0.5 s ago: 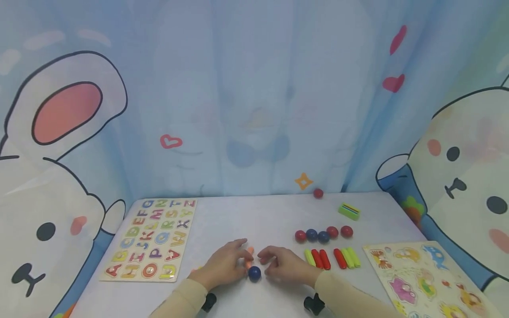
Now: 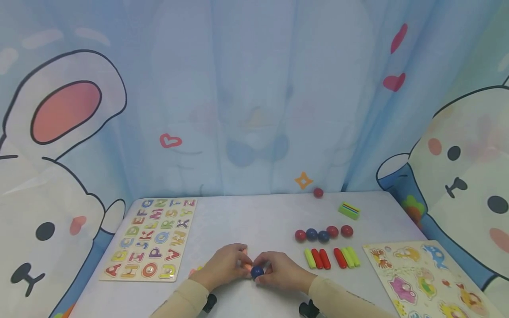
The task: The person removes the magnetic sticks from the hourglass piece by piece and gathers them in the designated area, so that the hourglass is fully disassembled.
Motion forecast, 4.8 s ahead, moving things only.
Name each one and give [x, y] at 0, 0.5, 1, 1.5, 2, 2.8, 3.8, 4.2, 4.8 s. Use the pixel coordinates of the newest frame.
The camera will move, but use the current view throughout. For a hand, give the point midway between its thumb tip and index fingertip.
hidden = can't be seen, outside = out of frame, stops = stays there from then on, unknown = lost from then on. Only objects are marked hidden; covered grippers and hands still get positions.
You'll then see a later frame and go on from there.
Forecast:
blue magnetic ball: [257, 273] [257, 274] [258, 271] [294, 243] [367, 227] [360, 232] hidden hidden hidden
orange magnetic sticks: [247, 265] [245, 267] [230, 265] stops
left hand: [266, 266] [263, 267] [252, 270] [251, 269] stops
right hand: [269, 270] [268, 270] [268, 269] [303, 243] [371, 226] [368, 231] [335, 187] [330, 187] [328, 203]

